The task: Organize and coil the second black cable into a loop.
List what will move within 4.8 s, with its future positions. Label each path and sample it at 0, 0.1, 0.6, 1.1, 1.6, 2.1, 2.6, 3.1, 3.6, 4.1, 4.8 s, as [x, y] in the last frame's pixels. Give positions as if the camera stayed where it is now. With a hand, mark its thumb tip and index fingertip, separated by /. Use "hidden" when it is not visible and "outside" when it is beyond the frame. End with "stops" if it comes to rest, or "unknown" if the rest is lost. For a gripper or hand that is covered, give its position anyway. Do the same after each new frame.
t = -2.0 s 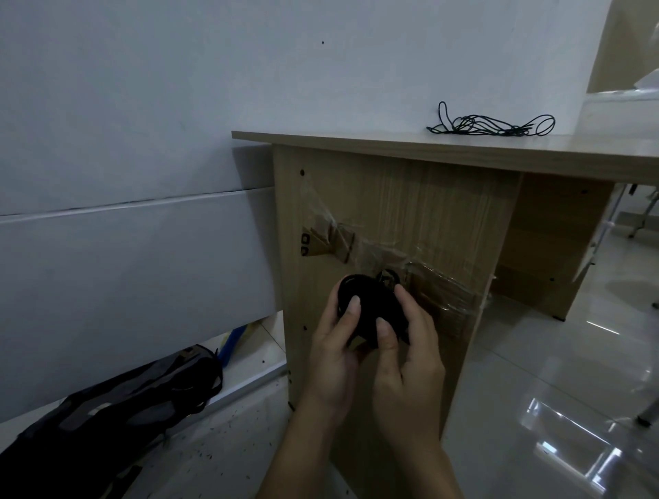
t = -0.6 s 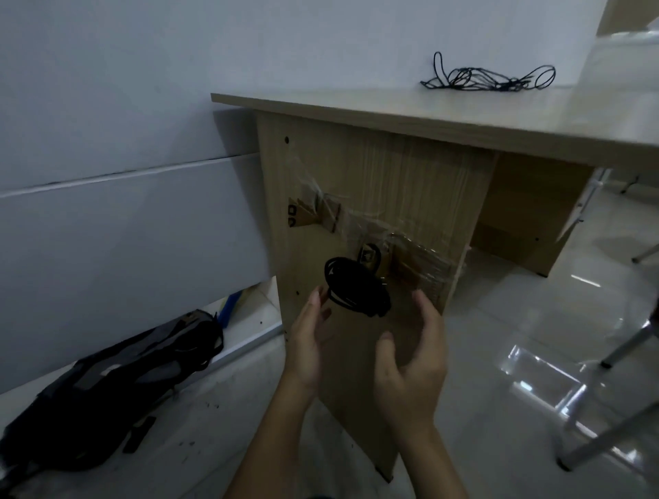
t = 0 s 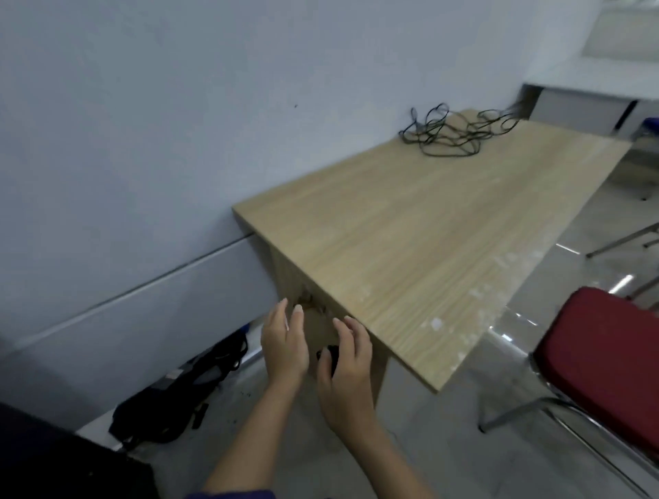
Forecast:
long black USB cable: [451, 132] [451, 132] [451, 132] [451, 132] [451, 132] [455, 125] [428, 152] [425, 154] [430, 147] [422, 158] [431, 151]
left hand: [296, 305]/[287, 295] [312, 268]/[314, 260] [468, 198]/[454, 193] [490, 168]/[478, 170] [466, 148]/[456, 150] [448, 148]/[451, 148] [391, 179]/[379, 185] [451, 176]/[443, 181] [440, 150]/[442, 143] [437, 175]/[426, 167] [433, 174]/[427, 173]
right hand: [327, 349]/[334, 319] [349, 301]/[355, 280] [480, 203]/[477, 193] [496, 171]/[487, 175] [482, 154]/[476, 156] [454, 157]/[449, 157] [466, 158]/[464, 151] [475, 158]/[465, 159] [485, 136]/[480, 140] [471, 164]/[459, 149] [486, 111]/[490, 115]

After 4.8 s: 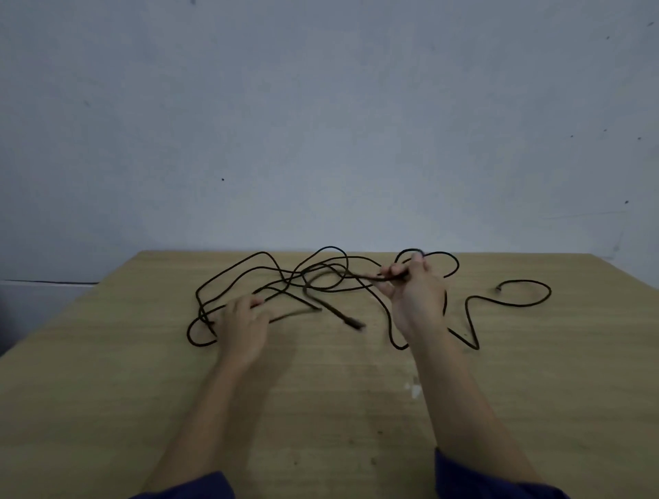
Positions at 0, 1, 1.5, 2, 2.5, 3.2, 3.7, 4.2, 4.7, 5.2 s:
long black USB cable: [324, 280] [339, 289] [339, 288] [339, 287] [331, 290] [330, 295] [319, 295] [285, 297] [316, 287] [316, 311]
left hand: [267, 310]/[268, 306] [282, 384]/[313, 382] [298, 332]/[300, 337] [394, 337]/[384, 343] [358, 337]/[356, 338] [240, 276]/[242, 277] [193, 238]/[207, 236] [347, 243]/[362, 248] [285, 193]/[299, 193] [357, 246]/[361, 265]
right hand: [413, 253]/[405, 261] [431, 345]/[433, 351] [491, 317]/[493, 322] [449, 311]/[444, 311] [491, 323]/[507, 310] [516, 275]/[522, 271] [524, 240]/[517, 239] [346, 267]/[347, 265] [341, 324]/[340, 322] [360, 239]/[348, 254]

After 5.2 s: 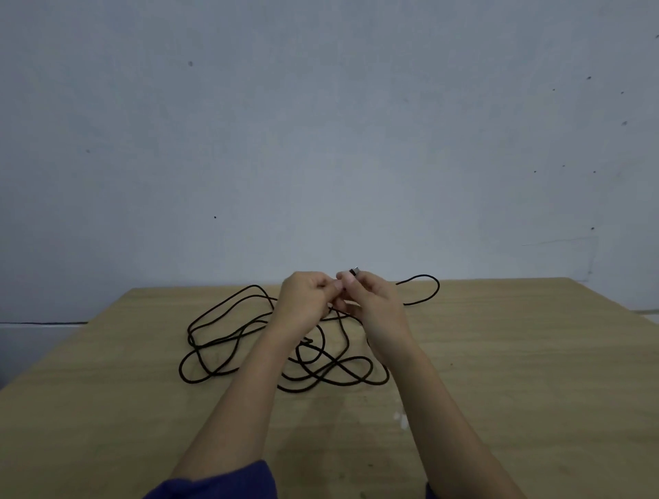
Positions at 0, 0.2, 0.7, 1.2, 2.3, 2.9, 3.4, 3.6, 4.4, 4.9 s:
long black USB cable: [304, 343] [308, 341] [287, 331] [285, 320] [268, 329] [302, 328] [308, 331] [310, 332] [307, 321] [318, 327]
left hand: [342, 279]/[345, 297] [352, 285]/[351, 311] [331, 302]/[323, 321] [336, 310]/[320, 331] [345, 300]/[345, 334] [270, 263]/[277, 257] [271, 291]/[257, 291] [268, 301]/[270, 296] [320, 382]/[317, 390] [277, 303]/[289, 322]
right hand: [343, 272]/[333, 286] [365, 261]/[355, 269] [416, 269]/[436, 269] [354, 275]/[348, 289] [343, 323]/[358, 321] [344, 359]/[354, 359] [438, 336]/[423, 329] [319, 344]/[321, 320] [335, 353]/[356, 356] [348, 358]/[324, 344]

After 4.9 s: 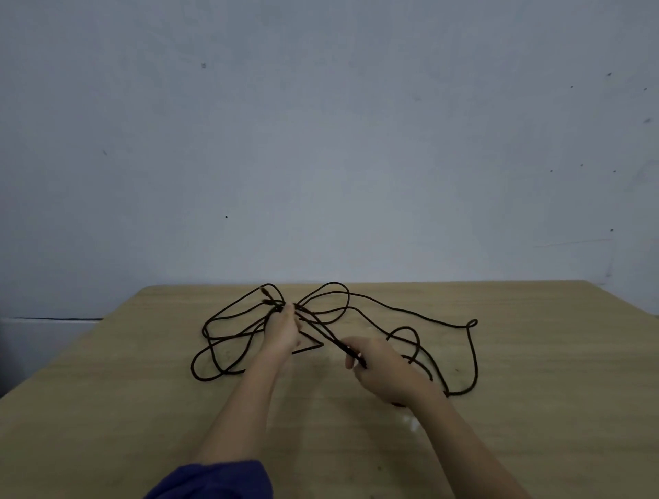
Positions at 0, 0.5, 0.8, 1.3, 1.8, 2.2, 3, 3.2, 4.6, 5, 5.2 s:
long black USB cable: [327, 327] [318, 329] [319, 333] [318, 333] [324, 334] [332, 333] [320, 332] [316, 341] [292, 335] [305, 337] [305, 336]
left hand: [287, 303]/[299, 322] [243, 303]/[249, 300] [255, 305]/[253, 318] [244, 303]/[249, 311] [216, 326]/[211, 331] [248, 327]/[255, 329] [279, 284]/[274, 288] [283, 299]/[279, 302] [350, 288]/[338, 315] [388, 336]/[372, 349] [386, 340]/[375, 343]
right hand: [358, 359]/[334, 345] [367, 383]/[381, 356] [390, 382]/[384, 342] [414, 368]/[399, 334] [433, 352]/[426, 348] [430, 353]/[429, 357] [332, 340]/[328, 337] [331, 361]/[322, 347] [368, 276]/[356, 318] [340, 318]/[349, 330] [348, 304]/[371, 320]

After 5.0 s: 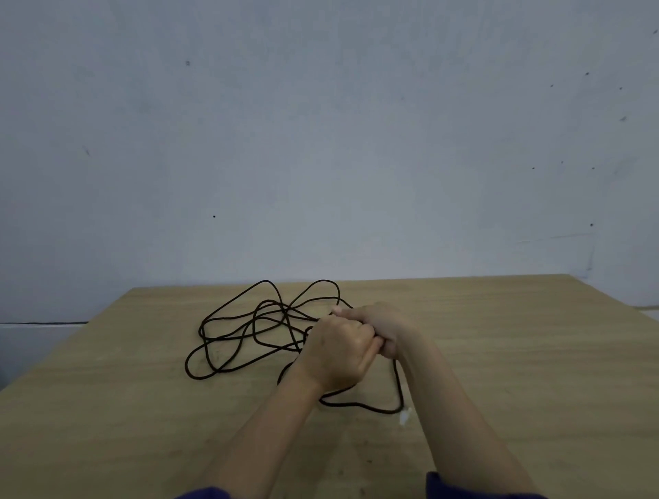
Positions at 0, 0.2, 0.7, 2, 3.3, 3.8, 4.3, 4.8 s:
long black USB cable: [293, 334] [293, 334] [308, 330] [309, 344] [301, 327] [307, 326] [318, 326] [329, 308]
left hand: [375, 331]/[360, 345] [373, 335]/[363, 338] [349, 310]/[384, 331] [339, 326]/[313, 335] [277, 279]/[274, 313] [285, 280]/[280, 299] [286, 248]/[287, 258] [351, 329]/[376, 349]
right hand: [329, 315]/[337, 327] [336, 301]/[359, 316] [377, 272]/[378, 293] [341, 318]/[341, 316] [332, 315]/[328, 324] [328, 314]/[332, 284] [317, 284]/[318, 302] [373, 264]/[358, 277]

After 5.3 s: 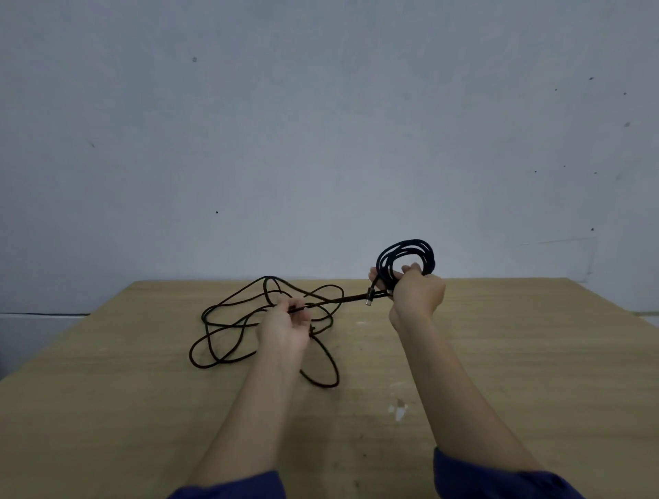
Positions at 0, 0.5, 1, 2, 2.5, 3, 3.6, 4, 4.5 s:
long black USB cable: [327, 301] [314, 317] [293, 322] [282, 328] [270, 327] [281, 333] [287, 328] stops
left hand: [288, 297]/[294, 299] [242, 313]/[231, 332] [342, 311]/[362, 337] [334, 316]/[349, 318] [332, 311]/[322, 329] [341, 368]/[333, 355] [325, 347]/[314, 338] [322, 355]/[313, 338] [313, 344]/[309, 333]
right hand: [412, 268]/[404, 270] [452, 307]/[445, 308] [410, 317]/[400, 319] [366, 327]/[350, 334] [327, 355]/[335, 367] [348, 349]/[331, 329] [365, 350]/[356, 290] [330, 334]/[316, 299] [349, 327]/[345, 319]

